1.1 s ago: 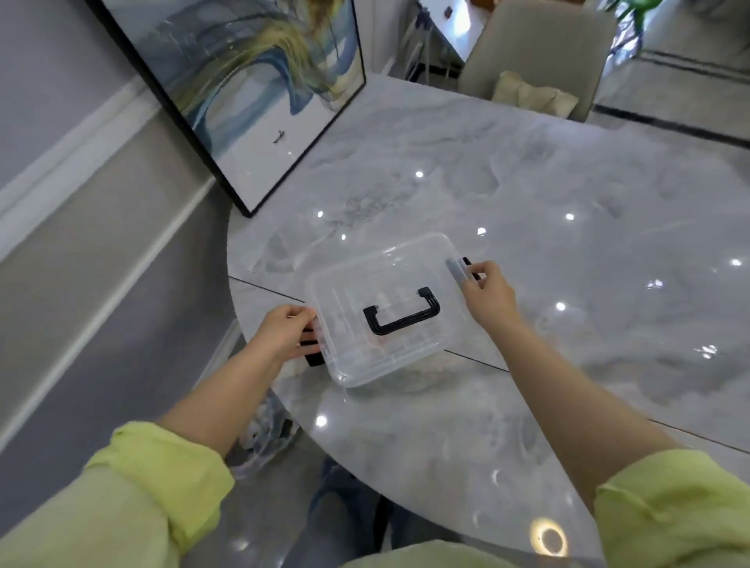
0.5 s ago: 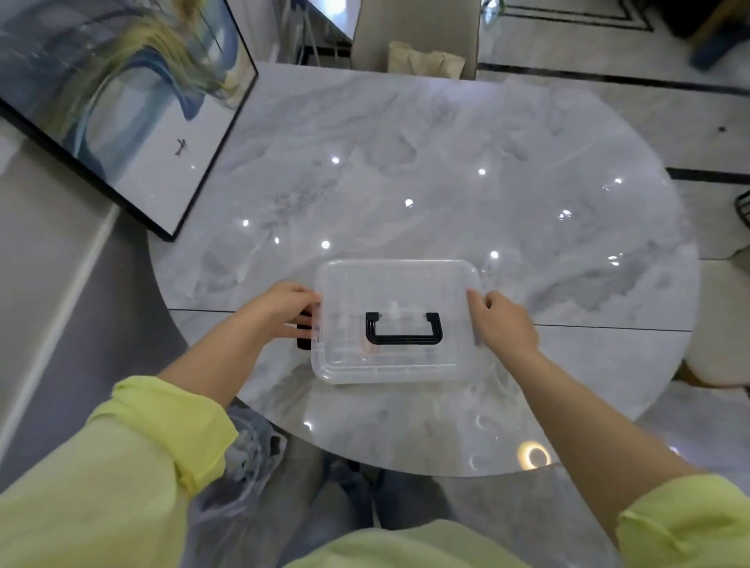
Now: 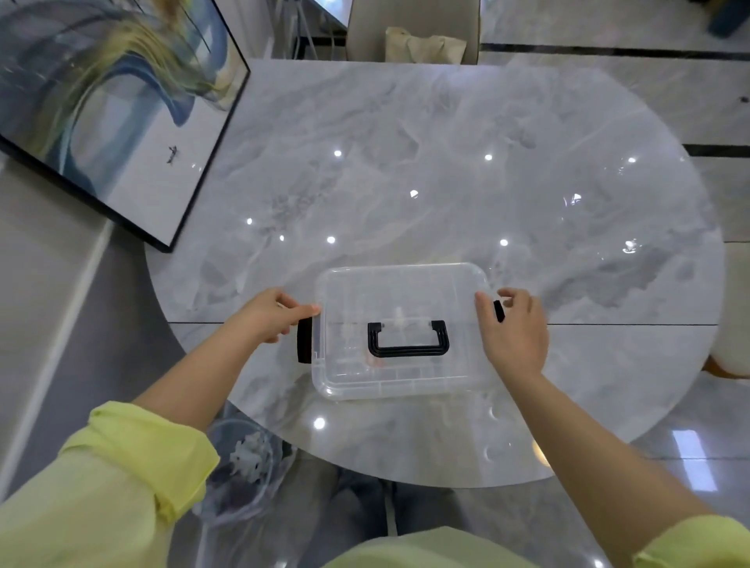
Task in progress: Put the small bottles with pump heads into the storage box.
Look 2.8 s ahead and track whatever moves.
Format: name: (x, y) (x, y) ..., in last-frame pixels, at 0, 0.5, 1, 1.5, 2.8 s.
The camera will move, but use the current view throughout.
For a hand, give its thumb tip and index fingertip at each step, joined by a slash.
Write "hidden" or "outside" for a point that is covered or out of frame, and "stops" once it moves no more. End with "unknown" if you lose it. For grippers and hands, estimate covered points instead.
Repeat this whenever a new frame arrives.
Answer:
clear lidded storage box with black handle: (402, 330) (404, 330) (404, 331) (404, 333) (366, 317)
left hand: (318, 305)/(297, 310) (320, 306)/(322, 320) (307, 307)/(312, 303) (331, 310)/(338, 320) (279, 304)/(282, 329)
right hand: (482, 294)/(499, 295) (477, 304)/(470, 309) (488, 296)/(479, 303) (475, 308)/(475, 312) (439, 251)/(436, 274)

